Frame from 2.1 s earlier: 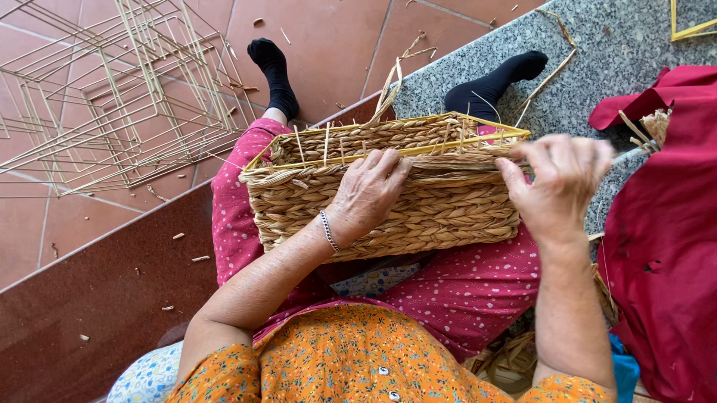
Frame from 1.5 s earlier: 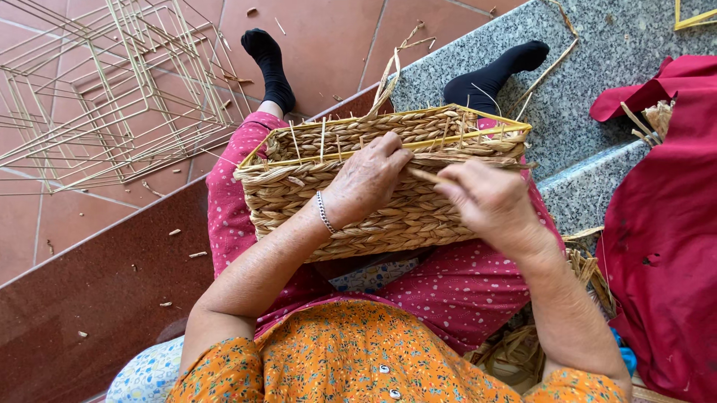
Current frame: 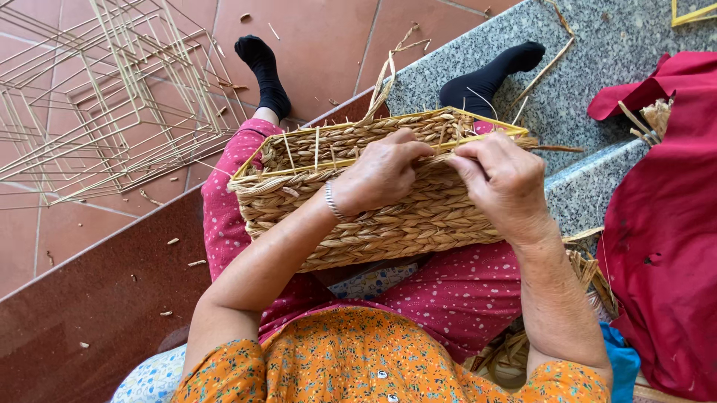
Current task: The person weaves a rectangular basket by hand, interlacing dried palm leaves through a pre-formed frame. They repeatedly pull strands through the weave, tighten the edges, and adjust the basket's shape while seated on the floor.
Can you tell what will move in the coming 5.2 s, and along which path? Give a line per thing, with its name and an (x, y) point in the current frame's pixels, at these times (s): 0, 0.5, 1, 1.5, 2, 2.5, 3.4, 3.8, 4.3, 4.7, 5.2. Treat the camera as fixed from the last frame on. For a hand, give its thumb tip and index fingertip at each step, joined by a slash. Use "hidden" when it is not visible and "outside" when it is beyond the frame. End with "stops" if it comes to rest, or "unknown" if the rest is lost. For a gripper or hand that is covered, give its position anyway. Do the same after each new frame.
rectangular woven basket: (379, 190) (381, 186) (382, 180) (371, 180) (369, 153) (362, 162) (372, 159) (368, 170) (369, 177) (366, 178) (360, 176)
dried palm leaf strand: hidden hidden hidden hidden hidden hidden (569, 297) (550, 239) (510, 222) (503, 215) (501, 220)
left hand: (408, 167)/(433, 148) (423, 163)/(425, 156) (416, 145)/(413, 152) (415, 141)/(404, 148) (408, 159)/(403, 160) (395, 152)/(392, 147) (397, 151)/(394, 147) (410, 164)/(410, 150) (399, 202)/(403, 195) (402, 179)/(405, 178) (409, 171)/(420, 158)
right hand: (451, 156)/(463, 153) (452, 149)/(468, 147) (452, 161)/(475, 166) (475, 162)/(503, 168) (466, 191)/(487, 199) (466, 264)/(464, 260) (547, 237)/(554, 232) (491, 181)/(493, 174) (424, 189)/(439, 190) (421, 184)/(430, 182) (435, 213)/(439, 201)

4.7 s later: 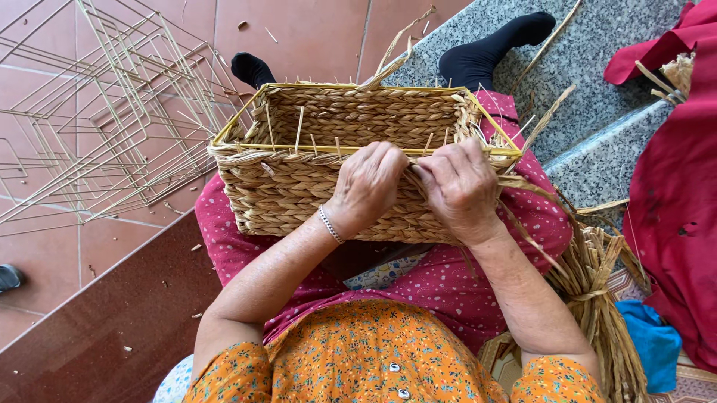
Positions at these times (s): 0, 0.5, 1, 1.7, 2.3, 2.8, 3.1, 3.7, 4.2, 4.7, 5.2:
rectangular woven basket: (361, 162) (356, 162) (354, 162) (359, 156) (341, 152) (342, 151) (347, 151) (349, 155) (346, 156) (338, 152) (346, 153)
left hand: (398, 161)/(401, 159) (407, 153)/(417, 138) (432, 180)/(420, 159) (419, 142)/(415, 138) (403, 141)/(413, 134) (417, 142)/(429, 133) (407, 161)/(437, 135) (419, 177)/(430, 164) (434, 138)/(432, 123) (425, 148)/(436, 134) (429, 150)/(436, 132)
right hand: (417, 163)/(425, 160) (436, 193)/(439, 181) (454, 147)/(458, 141) (449, 172)/(464, 179) (544, 173)/(554, 183) (471, 178)/(481, 177) (462, 205)/(474, 199) (454, 151)/(489, 148) (463, 170)/(478, 180) (458, 179)/(473, 163) (477, 166)/(486, 161)

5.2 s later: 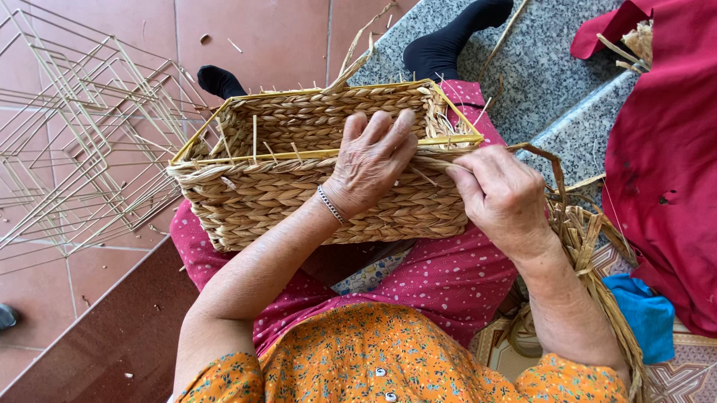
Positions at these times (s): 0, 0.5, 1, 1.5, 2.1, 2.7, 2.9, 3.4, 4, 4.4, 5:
left hand: (405, 155)/(408, 136) (400, 168)/(418, 143) (413, 165)/(420, 156) (418, 158)/(419, 138) (416, 158)/(425, 136) (411, 163)/(420, 150) (417, 162)/(427, 150) (427, 163)/(443, 140) (442, 164)/(439, 144) (433, 168)/(430, 162) (426, 145)/(426, 142)
right hand: (453, 166)/(461, 160) (456, 169)/(454, 162) (493, 134)/(493, 122) (447, 183)/(454, 180) (445, 171)/(459, 163) (476, 171)/(491, 175) (480, 165)/(489, 165) (455, 152)/(486, 145) (456, 145)/(482, 146) (455, 158)/(489, 164) (442, 200)/(472, 181)

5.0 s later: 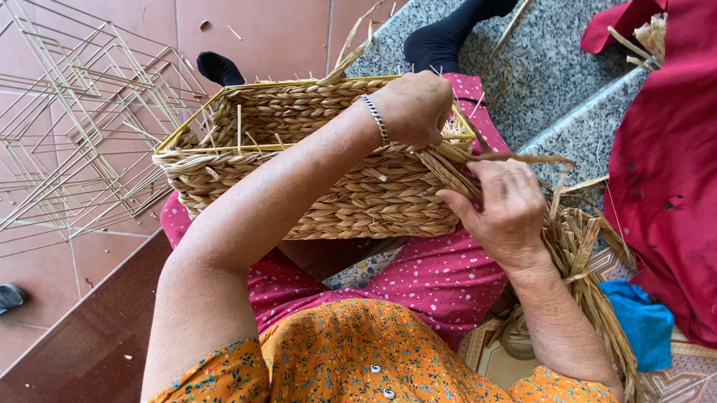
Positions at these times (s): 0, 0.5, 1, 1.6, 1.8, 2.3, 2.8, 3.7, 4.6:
rectangular woven basket: (316, 160) (317, 154) (309, 155) (305, 161) (304, 161) stops
left hand: (431, 136)/(431, 132) (429, 136)/(432, 137) (428, 141)/(432, 138) (432, 159)/(435, 155) (433, 164)/(437, 158) (445, 142)/(446, 156) (437, 167)/(446, 166) (434, 166)/(448, 163) (430, 165)/(448, 161)
right hand: (446, 193)/(478, 175) (483, 167)/(489, 157) (496, 170)/(494, 169) (452, 160)/(452, 160) (451, 164)/(448, 161) (448, 174)/(445, 170) (448, 185)/(446, 178) stops

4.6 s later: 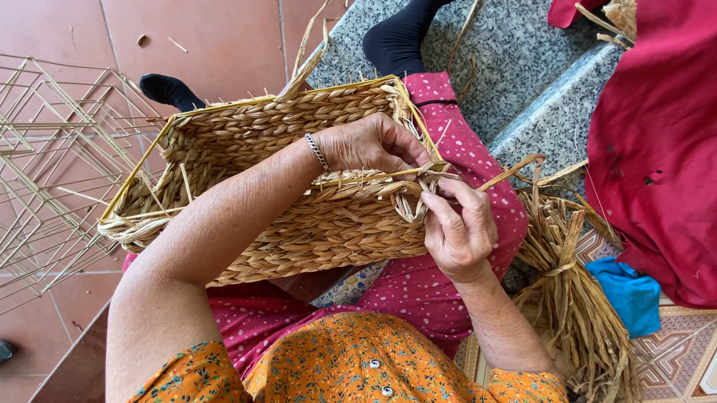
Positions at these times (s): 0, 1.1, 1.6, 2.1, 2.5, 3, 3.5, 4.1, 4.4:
rectangular woven basket: (276, 186) (277, 181) (281, 180) (282, 177) (298, 183) (299, 186) (295, 185) (297, 185) (301, 186)
left hand: (410, 176)/(428, 169) (408, 164)/(420, 160) (398, 123)/(392, 134) (397, 113)/(391, 111) (359, 55)/(340, 84) (413, 148)/(409, 151) (405, 151)/(398, 141) (407, 185)/(415, 169) (413, 188)/(425, 172)
right hand: (433, 197)/(427, 190) (431, 190)/(422, 177) (464, 218)/(473, 212) (444, 208)/(451, 174) (449, 186)/(447, 162) (441, 167)/(438, 152) (430, 163)/(434, 153) (428, 172)/(426, 159) (437, 173)/(433, 162)

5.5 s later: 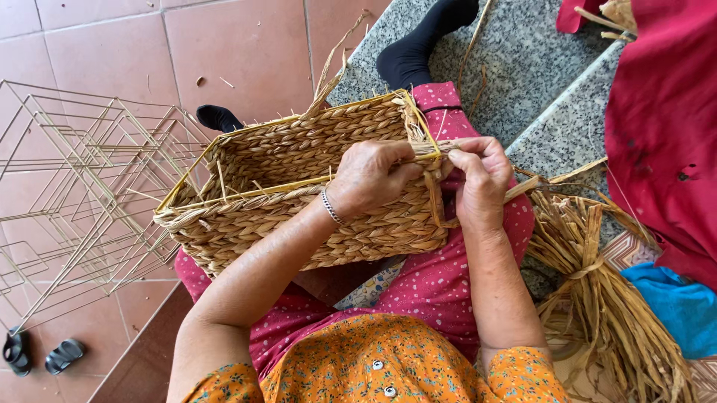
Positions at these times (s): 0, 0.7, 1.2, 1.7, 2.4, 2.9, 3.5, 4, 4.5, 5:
rectangular woven basket: (305, 184) (301, 181) (274, 188) (307, 189) (284, 186) (283, 180) (284, 179) (295, 178) (287, 178) (298, 175)
dried palm leaf strand: hidden hidden hidden hidden hidden hidden hidden hidden (582, 256) (507, 194)
left hand: (419, 168)/(412, 160) (281, 202)/(284, 191) (350, 222)/(352, 213) (398, 236)/(405, 222) (400, 164)/(390, 146) (398, 156)/(393, 151) (395, 147)/(386, 145) (388, 147)/(388, 138) (380, 143)/(388, 135) (393, 145)/(394, 143)
right hand: (458, 151)/(465, 141) (456, 148)/(446, 141) (436, 142)/(428, 139) (471, 147)/(468, 144) (428, 141)/(440, 142) (437, 142)/(439, 139) (470, 138)/(477, 134) (534, 183)/(538, 188) (511, 185)/(511, 177) (416, 149)/(420, 143)

